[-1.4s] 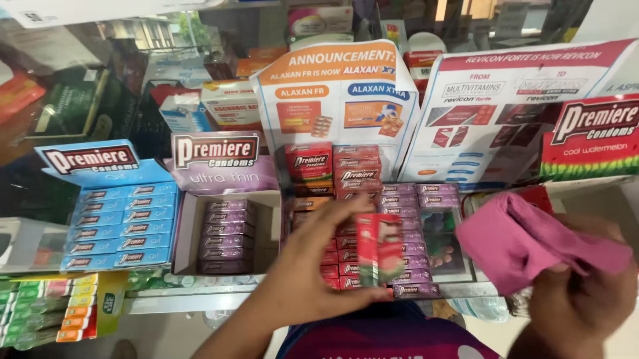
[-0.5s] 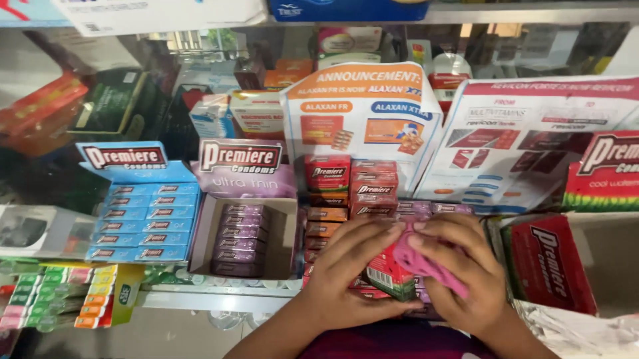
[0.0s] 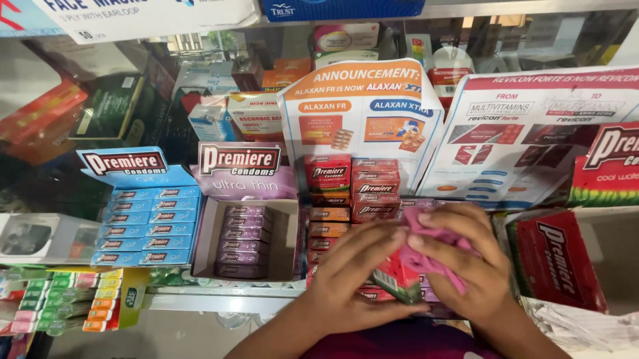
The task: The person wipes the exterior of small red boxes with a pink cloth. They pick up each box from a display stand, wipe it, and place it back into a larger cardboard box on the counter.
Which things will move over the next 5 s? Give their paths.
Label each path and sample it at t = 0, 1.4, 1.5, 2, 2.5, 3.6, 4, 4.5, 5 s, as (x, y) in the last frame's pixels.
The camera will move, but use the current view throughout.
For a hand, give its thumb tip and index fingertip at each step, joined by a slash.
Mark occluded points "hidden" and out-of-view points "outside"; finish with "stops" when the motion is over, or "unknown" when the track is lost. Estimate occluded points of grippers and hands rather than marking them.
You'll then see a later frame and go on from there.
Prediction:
pink cloth: (431, 249) (435, 252) (429, 257) (427, 254) (426, 265) (421, 248) (419, 268) (431, 280) (426, 308)
small red watermelon condom box: (397, 274) (389, 267) (387, 264) (389, 270) (387, 267) (385, 276) (366, 263) (362, 255) (365, 267)
left hand: (424, 309)/(400, 233) (394, 300)/(392, 224) (389, 297)/(388, 221) (407, 314)/(386, 227) (412, 319)/(378, 225) (402, 348)/(377, 234) (393, 321)/(348, 222) (394, 302)/(328, 226) (385, 326)/(331, 229)
right hand: (420, 258)/(417, 236) (430, 260)/(421, 244) (413, 262)/(408, 256) (417, 268)/(403, 253) (413, 275)/(404, 266) (419, 254)/(407, 235) (409, 286)/(393, 278) (424, 287)/(404, 272) (427, 299)/(418, 282)

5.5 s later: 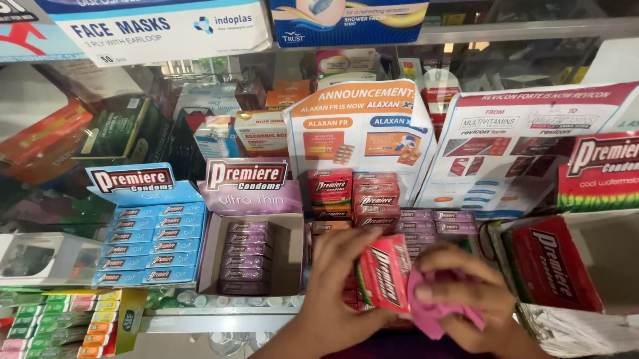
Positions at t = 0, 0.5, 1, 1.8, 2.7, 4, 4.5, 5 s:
pink cloth: (439, 304) (424, 284) (414, 273) (434, 278) (430, 277) (486, 248) (459, 262) (456, 252)
small red watermelon condom box: (385, 274) (391, 290) (383, 292) (390, 287) (388, 311) (351, 258) (354, 253) (385, 254)
left hand: (408, 314)/(375, 231) (412, 355)/(376, 240) (411, 340)/(390, 268) (398, 317)/(387, 244) (411, 349)/(387, 260) (385, 292)/(344, 220) (384, 279)/(347, 215) (398, 287)/(384, 230)
right hand: (426, 311)/(425, 290) (423, 293)/(409, 264) (414, 283)/(395, 256) (418, 288)/(410, 274) (424, 286)/(413, 268) (487, 248)/(496, 218) (454, 252)/(460, 227) (464, 246)/(462, 231)

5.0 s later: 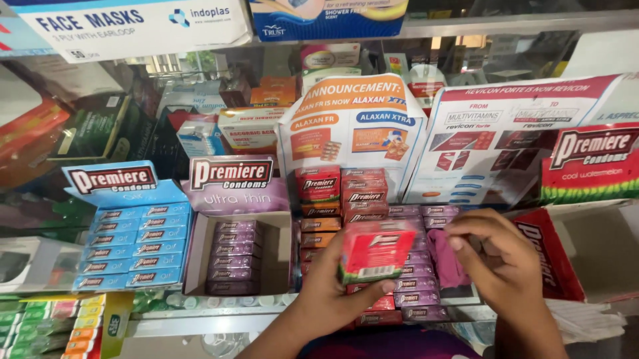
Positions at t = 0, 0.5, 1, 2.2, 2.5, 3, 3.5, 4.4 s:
small red watermelon condom box: (376, 253) (391, 272) (410, 267) (569, 285) outside hidden hidden hidden
left hand: (390, 286)/(375, 230) (395, 298)/(387, 245) (394, 287)/(394, 231) (516, 334)/(537, 273) (571, 335)/(598, 280) (560, 331)/(580, 273) (565, 332)/(587, 273) (277, 259)/(280, 235)
right hand: (454, 245)/(452, 229) (418, 274)/(414, 245) (447, 302)/(436, 270) (599, 300)/(613, 285) outside (582, 288)/(576, 282) (564, 279)/(563, 280) (441, 277)/(430, 231)

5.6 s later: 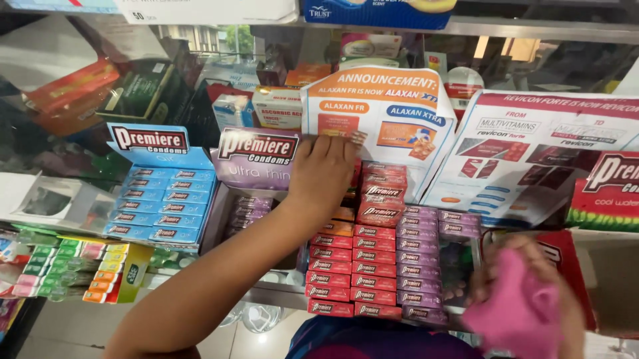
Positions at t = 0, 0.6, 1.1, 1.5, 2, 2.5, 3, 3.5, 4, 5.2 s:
pink cloth: (514, 304) (481, 312) (447, 269) (435, 291) (428, 296) (437, 289) (426, 292) (439, 282) (426, 290) (428, 323)
pair of small red watermelon condom boxes: (352, 172) (353, 165) (402, 237) (387, 262) (384, 255) (384, 257) (379, 247) (388, 258) (383, 255) (369, 263)
left hand: (346, 160)/(344, 152) (333, 167)/(346, 139) (407, 266)/(391, 219) (389, 301)/(397, 212) (386, 294)/(383, 212) (388, 290)/(389, 217) (384, 281)/(373, 211) (379, 287)/(400, 226) (389, 281)/(377, 215) (382, 301)/(371, 253)
right hand: (552, 285)/(508, 260) (476, 303)/(461, 257) (432, 253)/(440, 234) (417, 280)/(416, 257) (403, 291)/(404, 269) (415, 292)/(407, 274) (412, 300)/(405, 282) (417, 276)/(417, 259) (408, 289)/(406, 275) (410, 318)/(412, 302)

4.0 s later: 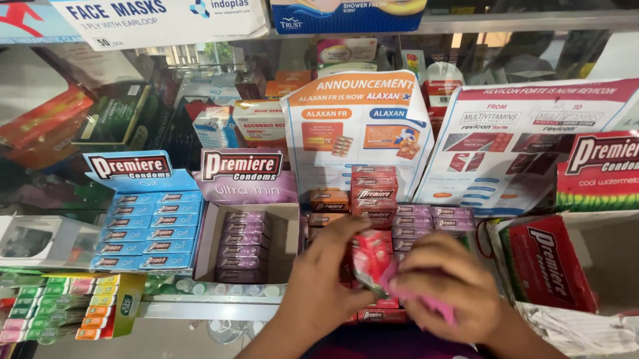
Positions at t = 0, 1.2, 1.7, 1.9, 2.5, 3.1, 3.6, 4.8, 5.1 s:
pink cloth: (419, 292) (423, 326) (436, 329) (437, 307) (430, 309) (455, 295) (428, 266) (463, 274) (472, 276)
pair of small red watermelon condom boxes: (373, 261) (359, 272) (364, 278) (364, 283) (373, 261) (390, 302) (413, 300) (411, 282) (411, 288)
left hand: (382, 288)/(362, 223) (376, 311)/(360, 263) (380, 316)/(351, 240) (375, 320)/(368, 244) (364, 304)/(380, 223) (367, 333)/(406, 268) (401, 328)/(396, 264) (401, 317)/(393, 242) (399, 319)/(401, 255)
right hand: (401, 294)/(397, 281) (405, 324)/(405, 308) (415, 331)/(413, 312) (419, 299)/(417, 281) (416, 301)/(410, 286) (433, 294)/(431, 279) (414, 284)/(400, 255) (424, 277)/(422, 244) (466, 267)/(459, 255)

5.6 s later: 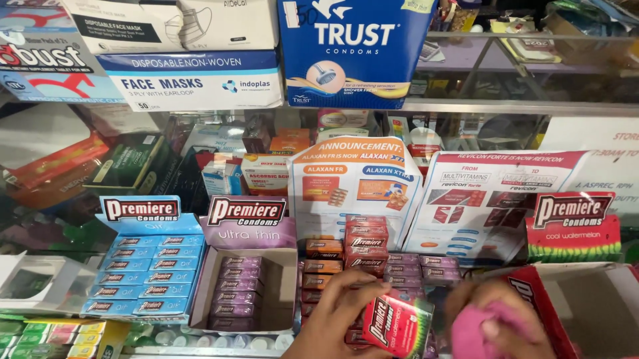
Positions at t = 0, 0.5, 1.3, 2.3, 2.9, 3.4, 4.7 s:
pink cloth: (484, 331) (449, 319) hidden (454, 309) stops
pair of small red watermelon condom boxes: (396, 324) (392, 319) (479, 327) (581, 328) hidden hidden hidden
left hand: (391, 355)/(383, 287) (387, 353)/(369, 276) (451, 352)/(461, 300) (555, 356)/(554, 345) outside/(542, 353) outside/(541, 350) (430, 303)/(433, 288)
right hand: (492, 336)/(485, 323) (441, 307)/(443, 292) (484, 351)/(493, 297) (577, 340)/(566, 316) (555, 346)/(537, 320) (549, 349)/(528, 323) (491, 346)/(483, 324)

